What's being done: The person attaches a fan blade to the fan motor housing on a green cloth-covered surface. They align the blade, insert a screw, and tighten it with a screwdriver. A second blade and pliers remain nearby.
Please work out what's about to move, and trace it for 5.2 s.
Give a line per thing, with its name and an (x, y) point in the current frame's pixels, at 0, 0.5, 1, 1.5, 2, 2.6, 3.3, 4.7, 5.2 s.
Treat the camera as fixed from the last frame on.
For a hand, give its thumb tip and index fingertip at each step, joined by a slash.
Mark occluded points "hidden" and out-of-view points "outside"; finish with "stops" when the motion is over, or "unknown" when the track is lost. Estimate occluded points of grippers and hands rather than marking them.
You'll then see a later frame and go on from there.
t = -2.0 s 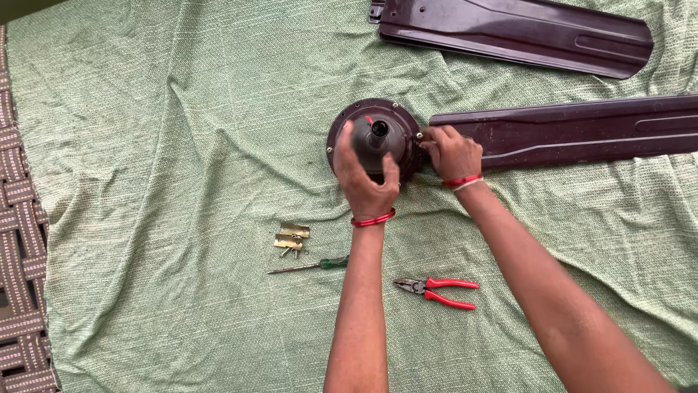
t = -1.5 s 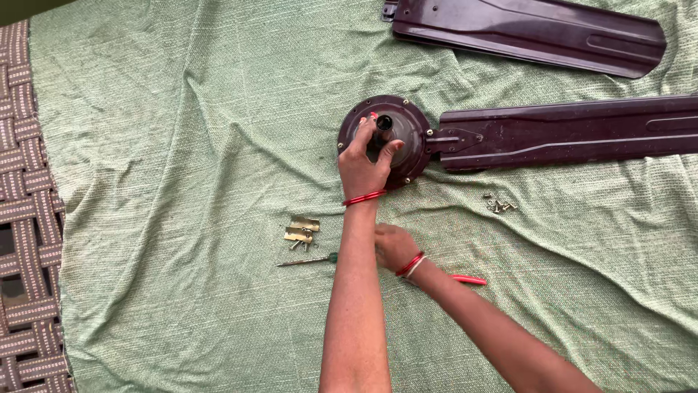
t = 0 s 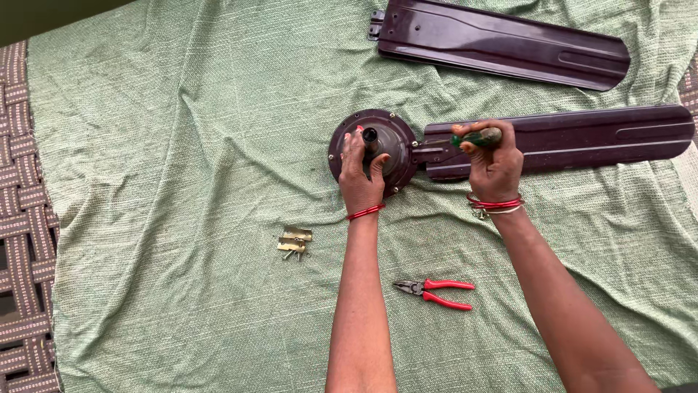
green-handled screwdriver: (462, 140) (446, 129) (440, 128) (438, 131) (443, 130) (442, 129) (439, 129) (436, 127) (439, 131)
left hand: (390, 155)/(364, 130) (389, 154)/(366, 130) (391, 156)/(372, 132) (389, 193)/(382, 167) (418, 205)/(423, 174) (411, 198)/(422, 168) (407, 197)/(423, 169) stops
right hand: (462, 139)/(476, 126) (448, 130)/(458, 116) (442, 131)/(452, 118) (432, 135)/(455, 120) (435, 131)/(452, 118) (443, 129)/(447, 117) (429, 138)/(439, 121) (431, 136)/(434, 123) (426, 143)/(437, 127)

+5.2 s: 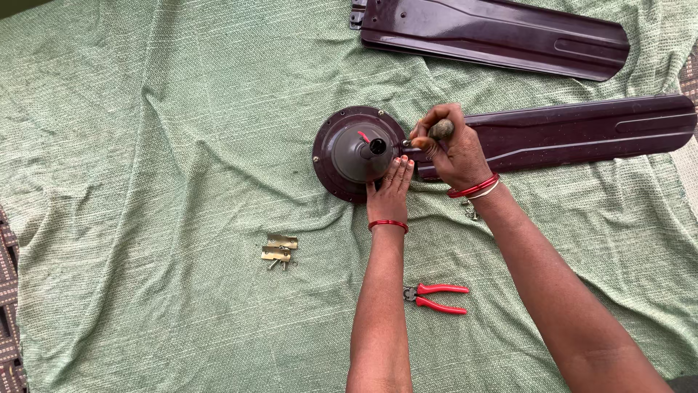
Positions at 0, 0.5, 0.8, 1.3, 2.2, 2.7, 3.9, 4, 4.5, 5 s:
right hand: (414, 140)/(426, 122) (408, 149)/(417, 129) (413, 140)/(424, 124) (414, 147)/(428, 127) (417, 138)/(433, 123) (428, 132)/(429, 101) (417, 137)/(427, 123) (423, 132)/(428, 120) (421, 138)/(425, 124) (419, 141)/(419, 123)

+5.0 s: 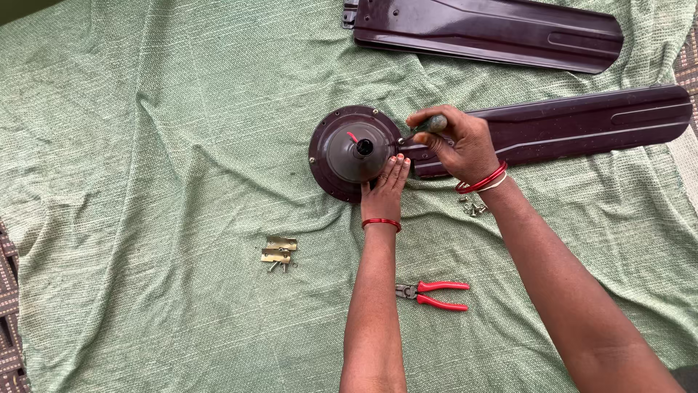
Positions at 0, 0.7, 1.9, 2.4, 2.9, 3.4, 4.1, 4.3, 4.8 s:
right hand: (414, 137)/(414, 119) (410, 137)/(412, 111) (421, 129)/(417, 99) (410, 134)/(411, 122) (418, 137)/(419, 121) (420, 132)/(427, 125) (426, 127)/(417, 126) (421, 139)/(412, 115) (423, 140)/(410, 125)

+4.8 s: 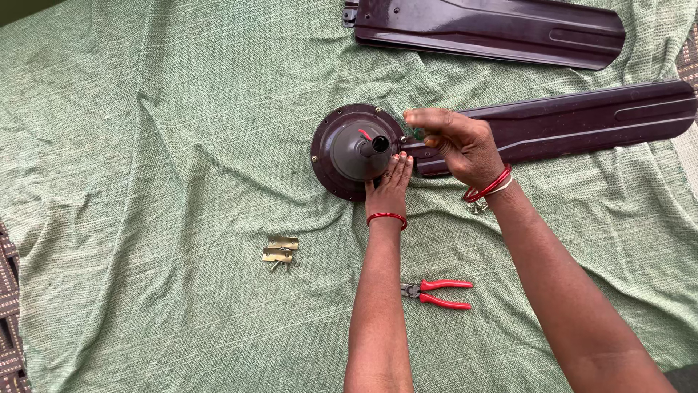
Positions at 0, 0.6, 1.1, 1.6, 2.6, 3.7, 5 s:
right hand: (426, 138)/(413, 123) (417, 145)/(409, 132) (428, 140)/(414, 126) (431, 133)/(427, 129) (435, 114)/(431, 109) (426, 125)/(421, 108) (410, 136)/(418, 112)

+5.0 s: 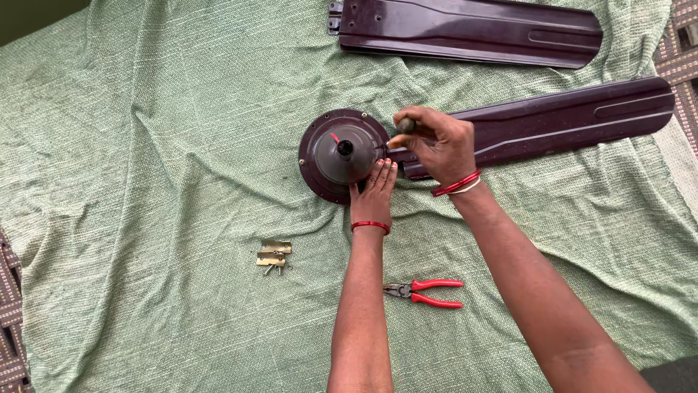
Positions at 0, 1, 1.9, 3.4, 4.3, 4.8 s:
green-handled screwdriver: (402, 130) (404, 122) (398, 116) (421, 129) (407, 123) (416, 140)
left hand: (376, 201)/(395, 162) (387, 182)/(388, 173) (378, 164)/(301, 165) (357, 183)/(311, 167) (382, 182)/(321, 161) (381, 180)/(330, 160)
right hand: (390, 140)/(397, 116) (392, 120)/(400, 106) (383, 118)/(393, 105) (423, 121)/(433, 113) (400, 122)/(406, 115) (416, 138)/(425, 134)

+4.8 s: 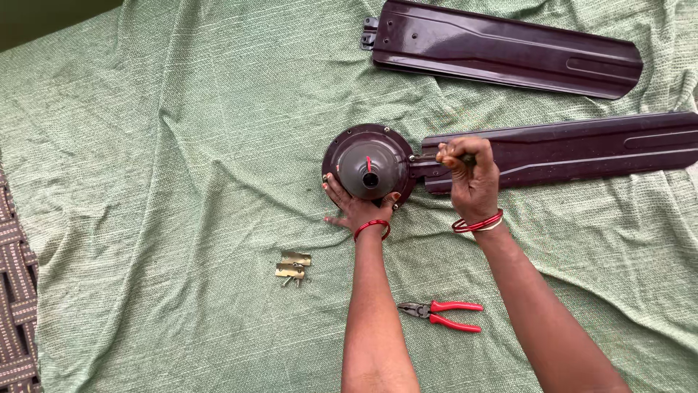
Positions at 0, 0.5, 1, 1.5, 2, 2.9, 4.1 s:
green-handled screwdriver: (445, 158) (431, 161) (441, 151) (433, 154) (438, 154) (434, 157) (432, 163)
right hand: (445, 156)/(455, 153) (428, 168)/(426, 152) (426, 153)/(453, 137) (432, 162)/(427, 153) (428, 157)/(440, 143) (424, 155)/(425, 140) (419, 165)/(417, 162)

